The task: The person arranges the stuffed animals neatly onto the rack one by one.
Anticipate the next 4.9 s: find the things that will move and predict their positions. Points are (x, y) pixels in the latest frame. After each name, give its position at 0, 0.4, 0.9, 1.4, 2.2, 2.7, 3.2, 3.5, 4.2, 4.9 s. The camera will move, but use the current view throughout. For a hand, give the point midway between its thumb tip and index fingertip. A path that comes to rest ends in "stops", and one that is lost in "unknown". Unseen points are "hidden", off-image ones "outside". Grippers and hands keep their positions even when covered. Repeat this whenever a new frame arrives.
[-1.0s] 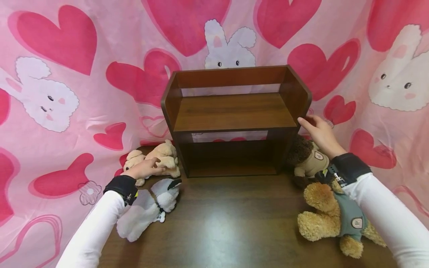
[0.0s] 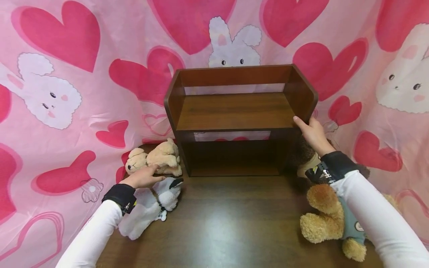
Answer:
left hand: (160, 176) (162, 177) (165, 181) (166, 188) (163, 195) (162, 198) (161, 198) (160, 197) (156, 200) (155, 203)

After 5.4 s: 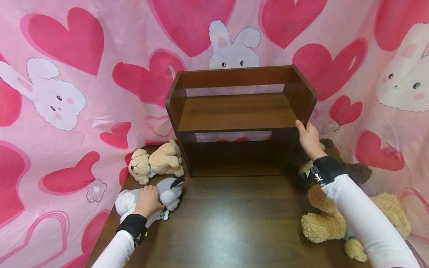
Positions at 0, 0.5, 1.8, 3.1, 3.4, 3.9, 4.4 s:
grey and white husky plush: (151, 203) (151, 205) (154, 208) (168, 201) (171, 198) (175, 194) (178, 191)
left hand: (157, 202) (157, 205) (161, 207) (178, 196) (179, 193) (180, 188) (182, 185)

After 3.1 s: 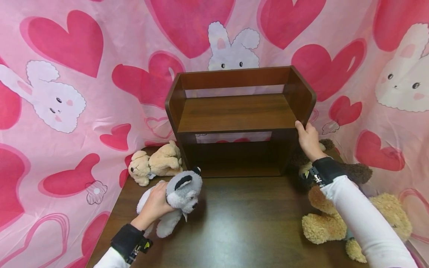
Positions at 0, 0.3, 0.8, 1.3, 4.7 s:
grey and white husky plush: (168, 203) (171, 199) (175, 195) (178, 192) hidden
left hand: (178, 198) (179, 194) (180, 189) (182, 186) unknown

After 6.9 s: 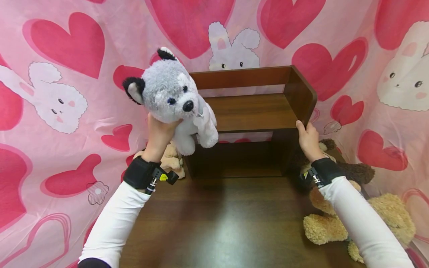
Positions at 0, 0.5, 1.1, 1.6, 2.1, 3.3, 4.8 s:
grey and white husky plush: (178, 103) (185, 99) (190, 95) (195, 92) (197, 93) (198, 88) (201, 85)
left hand: (176, 106) (183, 100) (186, 94) (191, 89) (193, 88) (194, 83) (194, 81)

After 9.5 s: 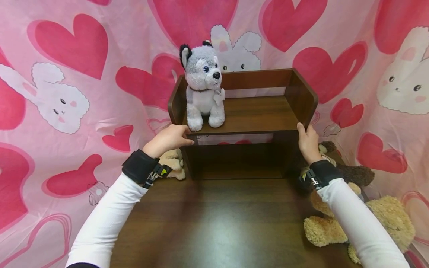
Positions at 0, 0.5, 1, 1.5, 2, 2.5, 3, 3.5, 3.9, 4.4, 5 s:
left hand: (190, 139) (184, 147) (179, 152) (176, 157) (172, 161) (170, 162) (166, 159) (160, 158) (156, 158) (153, 158) (153, 166)

